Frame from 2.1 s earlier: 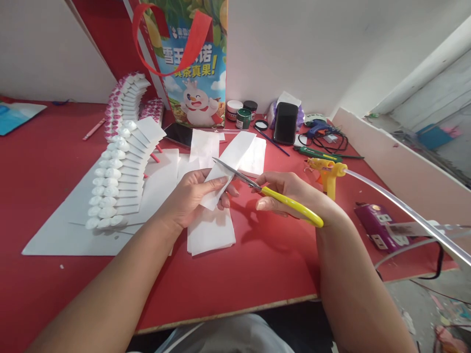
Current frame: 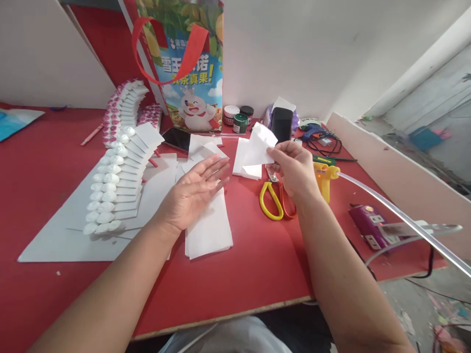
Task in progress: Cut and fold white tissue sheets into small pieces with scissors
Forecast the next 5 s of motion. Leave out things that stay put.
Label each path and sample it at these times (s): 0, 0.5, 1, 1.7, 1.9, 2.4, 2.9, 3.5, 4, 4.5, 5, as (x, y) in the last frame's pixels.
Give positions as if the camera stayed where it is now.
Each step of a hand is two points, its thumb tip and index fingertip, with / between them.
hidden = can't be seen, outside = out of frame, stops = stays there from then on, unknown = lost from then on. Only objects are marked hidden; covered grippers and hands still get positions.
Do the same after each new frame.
white tissue sheet: (259, 146) (237, 184) (215, 170) (221, 170) (221, 169) (224, 164) (228, 161) (231, 171) (231, 177) (229, 176) (234, 175)
left hand: (218, 181)/(223, 155) (240, 198)/(237, 158) (216, 170)/(219, 161) (213, 170)/(218, 166) (213, 169)/(216, 164) (203, 163)/(184, 137) (208, 170)/(208, 156) (206, 168)/(209, 167) (205, 166)/(202, 163) (219, 175)/(206, 172) (221, 179)/(219, 172)
right hand: (268, 150)/(276, 155) (247, 162)/(249, 151) (255, 164)/(247, 129) (259, 152)/(279, 129) (247, 169)/(256, 140) (254, 164)/(252, 155) (256, 165)/(253, 154) (256, 161)/(255, 159) (262, 155)/(258, 154) (247, 175)/(248, 167) (252, 171)/(251, 164)

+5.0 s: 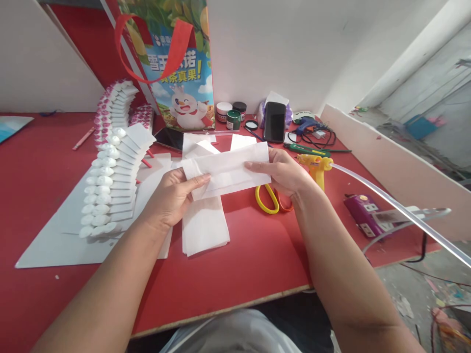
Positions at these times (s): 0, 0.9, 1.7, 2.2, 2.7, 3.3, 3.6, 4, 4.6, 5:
scissors with yellow and red handles: (270, 195) (270, 195) (270, 195) (269, 184) (264, 185) (251, 190) (250, 189) (250, 189) (255, 172) (275, 176)
white tissue sheet: (227, 171) (236, 180) (228, 192) (212, 172) (197, 158) (212, 168) (213, 168) (210, 170) (192, 173) (197, 152)
left hand: (214, 175)/(213, 169) (204, 172)/(212, 188) (237, 204)/(225, 213) (220, 181)/(219, 187) (211, 169)/(208, 174) (221, 179)/(219, 185) (220, 179)/(217, 187) (220, 179)/(217, 186) (195, 157)/(206, 160) (185, 170)/(199, 151)
right hand: (244, 166)/(244, 159) (264, 171)/(260, 173) (245, 169)/(247, 166) (271, 187)/(274, 177) unknown

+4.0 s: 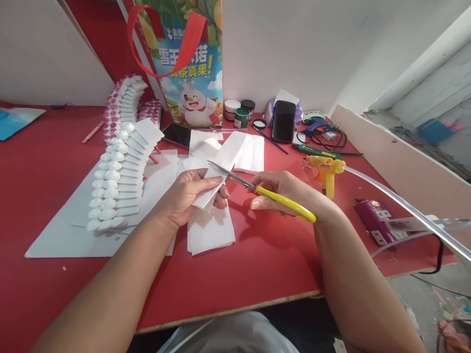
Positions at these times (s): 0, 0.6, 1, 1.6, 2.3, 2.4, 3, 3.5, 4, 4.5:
scissors with yellow and red handles: (261, 190) (268, 173) (285, 178) (280, 197) stops
white tissue sheet: (220, 169) (201, 171) (207, 150) (207, 150) hidden hidden hidden hidden hidden hidden
white tissue sheet: (251, 154) (251, 154) (251, 154) (251, 149) (273, 99) hidden (219, 174) (211, 183) (231, 168) (234, 159)
left hand: (228, 178)/(224, 185) (203, 155)/(214, 159) (193, 167)/(207, 149) (226, 187)/(236, 190) (217, 160)/(227, 157) (211, 154)/(225, 154) (216, 169)/(208, 159) (209, 174)/(205, 154) (206, 161)/(183, 139) (212, 167)/(208, 155)
right hand: (246, 210)/(253, 197) (248, 179)/(260, 177) (281, 176)/(289, 174) (244, 166)/(252, 159) (266, 147)/(266, 148) (263, 154)/(263, 151) (257, 146)/(249, 152) (218, 189)/(231, 140) (251, 160)/(263, 129) (252, 161)/(246, 156)

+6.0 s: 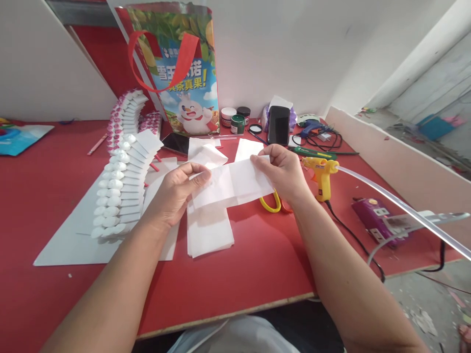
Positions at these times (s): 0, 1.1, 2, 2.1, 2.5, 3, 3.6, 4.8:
white tissue sheet: (233, 183) (235, 184) (221, 183) (221, 182) (221, 181) (222, 175) (233, 180) (230, 194)
left hand: (213, 170)/(208, 172) (208, 175)/(212, 177) (218, 181)/(211, 175) (218, 181)/(211, 174) (218, 181)/(214, 173) (216, 180)/(210, 179) (202, 185)/(210, 184) (235, 208)/(232, 207)
right hand: (251, 156)/(260, 163) (249, 159)/(255, 164) (237, 179)/(243, 171) (239, 176)/(244, 170) (236, 181)/(238, 171) (242, 178)/(238, 169) (262, 173)/(260, 172) (243, 172)/(254, 174)

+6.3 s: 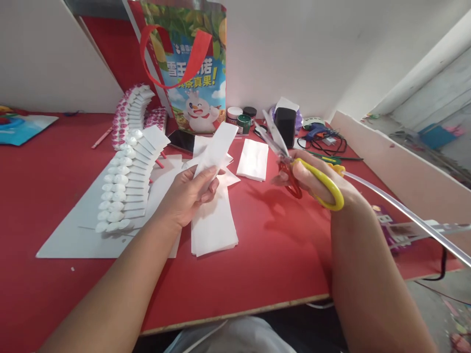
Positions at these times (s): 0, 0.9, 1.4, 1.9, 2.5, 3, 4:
scissors with yellow and red handles: hidden (265, 195) (266, 194) (269, 193) (268, 189) (290, 185) (290, 209)
white tissue sheet: (216, 154) (230, 164) (228, 169) (230, 168) (219, 175) (204, 165) (192, 157)
left hand: (222, 167)/(223, 176) (232, 175)/(234, 185) (230, 175)/(232, 184) (228, 175)/(231, 185) (228, 177)/(228, 184) (211, 155)/(227, 161) (216, 163)/(228, 168)

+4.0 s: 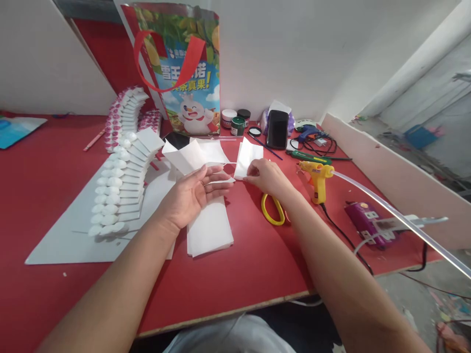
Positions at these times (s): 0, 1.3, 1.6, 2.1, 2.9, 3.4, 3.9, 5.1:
white tissue sheet: (248, 158) (254, 151) (227, 177) (230, 185) (237, 177) (243, 183) (249, 186) (236, 178)
left hand: (211, 165)/(222, 169) (216, 164)/(233, 177) (217, 171)/(221, 169) (219, 176)/(215, 170) (217, 177)/(214, 167) (214, 175)/(215, 170) (207, 176)/(219, 179) (219, 175)/(210, 168)
right hand: (246, 178)/(249, 177) (268, 148)/(271, 149) (250, 177)/(253, 175) (244, 177)/(243, 169) (258, 178)/(255, 168) (262, 169)/(261, 163) (266, 163)/(265, 165) (252, 178)/(253, 165)

